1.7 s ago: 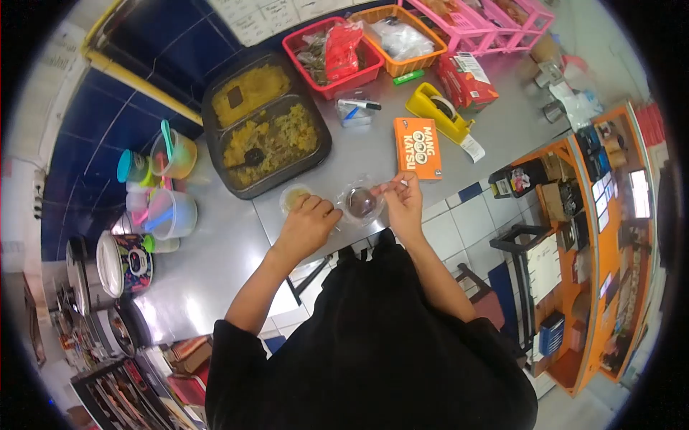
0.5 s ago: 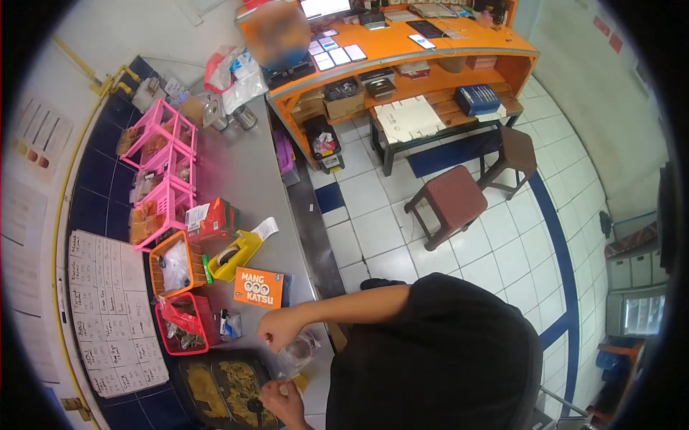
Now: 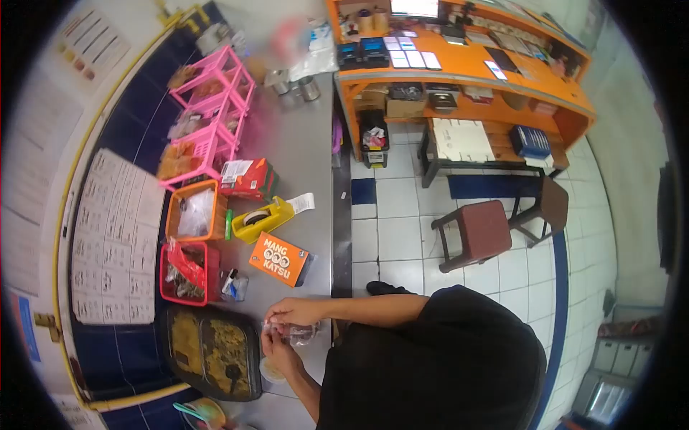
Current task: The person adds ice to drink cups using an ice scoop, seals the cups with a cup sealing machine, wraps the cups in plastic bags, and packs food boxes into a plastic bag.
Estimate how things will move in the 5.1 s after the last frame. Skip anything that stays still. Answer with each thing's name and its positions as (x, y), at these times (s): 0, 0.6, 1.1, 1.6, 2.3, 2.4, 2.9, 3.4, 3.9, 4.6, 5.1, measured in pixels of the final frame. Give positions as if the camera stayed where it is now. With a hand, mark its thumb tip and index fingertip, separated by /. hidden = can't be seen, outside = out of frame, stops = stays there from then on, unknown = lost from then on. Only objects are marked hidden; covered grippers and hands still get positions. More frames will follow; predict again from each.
left hand: (274, 329)/(272, 323) (281, 331)/(273, 327) (277, 330)/(276, 329) (288, 347)/(284, 343) (293, 350)/(294, 350) (290, 348)/(293, 349) (291, 341)/(303, 341) (280, 347)/(299, 350) (282, 352)/(285, 353) (279, 332)/(276, 326) (275, 330)/(279, 328)
right hand: (272, 323)/(267, 323) (274, 323)/(284, 325) (294, 336)/(296, 333) (288, 332)/(277, 326) (287, 323)/(284, 313) (287, 321)/(287, 313) (278, 314)/(278, 312) (277, 318)/(284, 313) (276, 318)/(280, 319) (277, 325)/(280, 322) (294, 333)/(289, 330)

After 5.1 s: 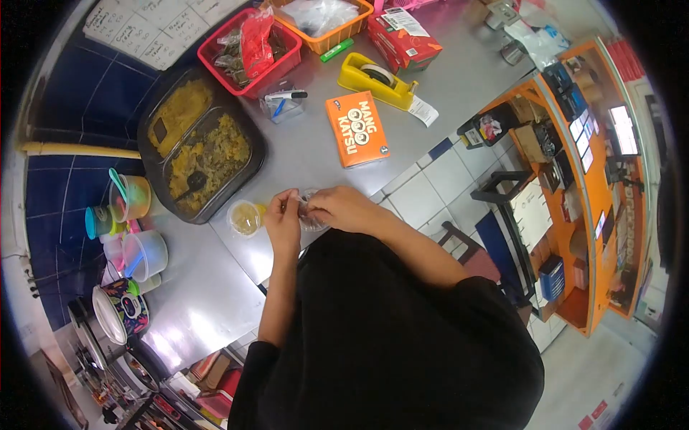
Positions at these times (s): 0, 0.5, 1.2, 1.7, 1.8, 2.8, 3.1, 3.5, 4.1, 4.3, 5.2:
cup of dark drink in a clear plastic bag: (310, 213) (311, 210) (306, 210) (352, 120) (355, 117) (360, 119) (360, 119) (360, 119) (360, 119) hidden hidden
sealed cup of yellow drink: (247, 217) (247, 217) (247, 217) (247, 217) (247, 217) (257, 204) (253, 202) (251, 202) (236, 257) hidden hidden
clear plastic bag: hidden hidden hidden hidden hidden hidden hidden hidden (195, 100) (270, 297) outside
left hand: (293, 194)/(297, 194) (299, 224)/(300, 218) (286, 246)/(280, 231) (276, 200)/(265, 188) (280, 188)/(269, 177) (261, 188)/(234, 207) (255, 191)/(230, 213) (255, 193)/(228, 214) (209, 225)/(253, 190) (231, 308)/(244, 273) outside
right hand: (313, 218)/(310, 210) (311, 210)/(305, 202) (305, 213)/(288, 184) (339, 140)/(332, 98) (348, 133)/(340, 92) (312, 7)/(309, 7) (305, 15)/(296, 8) (307, 9)/(302, 5) (281, 137)/(268, 138) (307, 301)/(300, 305) outside/(234, 429)

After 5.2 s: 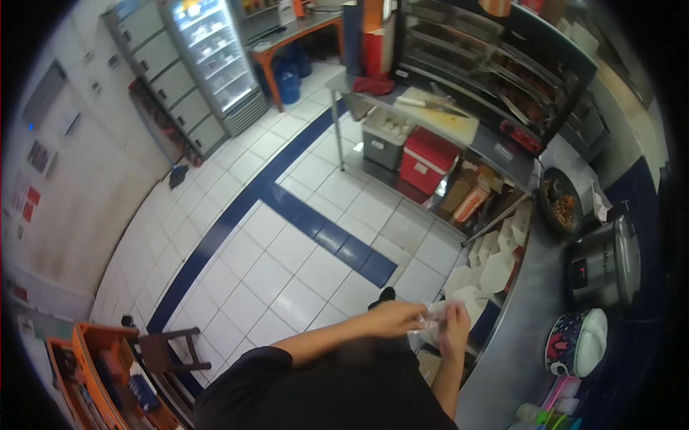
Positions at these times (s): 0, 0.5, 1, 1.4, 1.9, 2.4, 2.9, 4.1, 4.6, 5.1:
clear plastic bag: (433, 320) (509, 126) (509, 125) (509, 123) (498, 166) (481, 139) (476, 68) (532, 116) (483, 100) (445, 121)
left hand: (419, 324)/(421, 317) (323, 194)/(323, 201) (361, 104)/(360, 109) (368, 94)/(369, 100) unknown
right hand: (456, 303)/(449, 305) (506, 117)/(502, 119) (507, 95)/(511, 103) (524, 107)/(525, 118) (507, 160)/(507, 166) (479, 135)/(480, 141) (481, 61)/(486, 66) (551, 97)/(554, 108) (485, 99)/(484, 103) (449, 123)/(450, 125)

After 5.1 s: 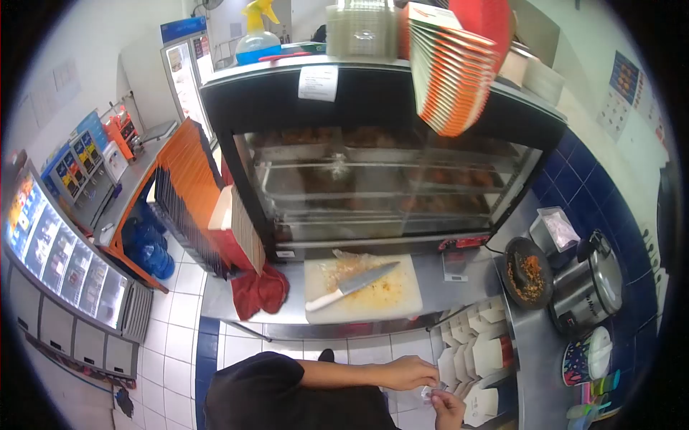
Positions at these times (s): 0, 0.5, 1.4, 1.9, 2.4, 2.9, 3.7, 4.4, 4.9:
clear plastic bag: (427, 395) outside outside (400, 392) (433, 409) outside hidden hidden hidden
left hand: (433, 384)/(432, 381) outside (477, 428)/(474, 420) (412, 386)/(406, 386) (429, 406)/(427, 400) outside unknown
right hand: (434, 395)/(434, 393) outside (469, 427)/(466, 428) (410, 388)/(410, 388) (436, 422)/(439, 424) outside unknown

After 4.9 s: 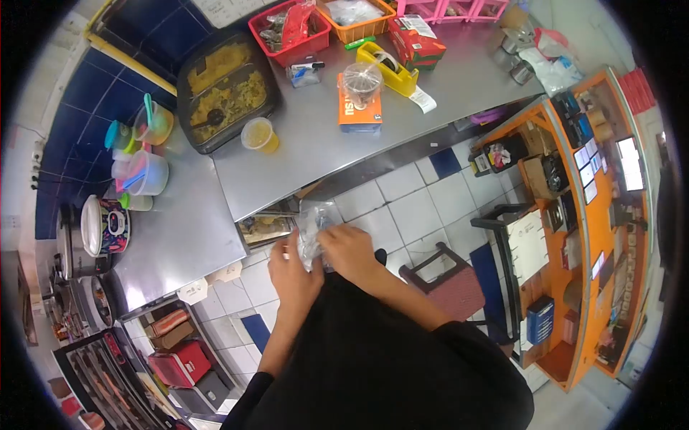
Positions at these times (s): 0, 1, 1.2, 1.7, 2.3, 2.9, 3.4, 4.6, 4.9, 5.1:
sealed cup of yellow drink: (259, 135) (259, 135) (259, 135) (259, 135) (259, 135) (252, 130) (256, 131) (279, 145) (276, 139) (269, 135)
clear plastic bag: (314, 229) (280, 150) (275, 147) (274, 160) (257, 186) (240, 176) (239, 129) (276, 151) (269, 138) (259, 131)
left hand: (304, 248)/(293, 231) (261, 159)/(260, 146) (254, 154)/(253, 147) (250, 156)/(243, 152) (238, 192)/(234, 190) (233, 185)/(231, 186) (247, 133)/(248, 130) (259, 164)/(265, 177) (241, 151)/(253, 158) (231, 145)/(241, 147)
right hand: (325, 245)/(326, 240) (301, 148)/(300, 133) (302, 140)/(294, 122) (288, 156)/(291, 150) (269, 171)/(260, 159) (255, 136)/(241, 118) (273, 144)/(263, 113) (285, 133)/(296, 130) (280, 113)/(284, 117) (267, 112)/(268, 112)

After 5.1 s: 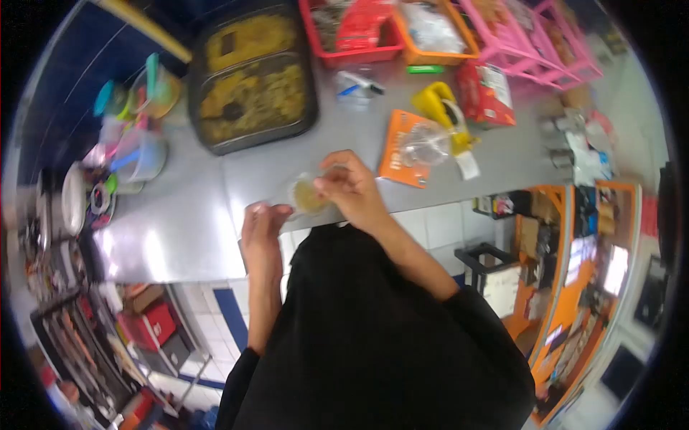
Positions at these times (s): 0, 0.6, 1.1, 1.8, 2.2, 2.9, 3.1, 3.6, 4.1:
left hand: (262, 205)/(273, 206) (260, 238)/(254, 233) (281, 177)/(282, 173) (293, 182)/(290, 179) (281, 176)/(283, 177) (295, 211)/(294, 208) (290, 222)/(285, 216) (266, 216)/(263, 211) (296, 179)/(295, 167)
right hand: (319, 180)/(319, 177) (331, 187)/(329, 177) (302, 169)/(296, 163) (299, 172)/(299, 174) (303, 199)/(299, 191) (299, 187)/(298, 174) (322, 156)/(328, 146) (332, 184)/(343, 178) (304, 184)/(301, 180)

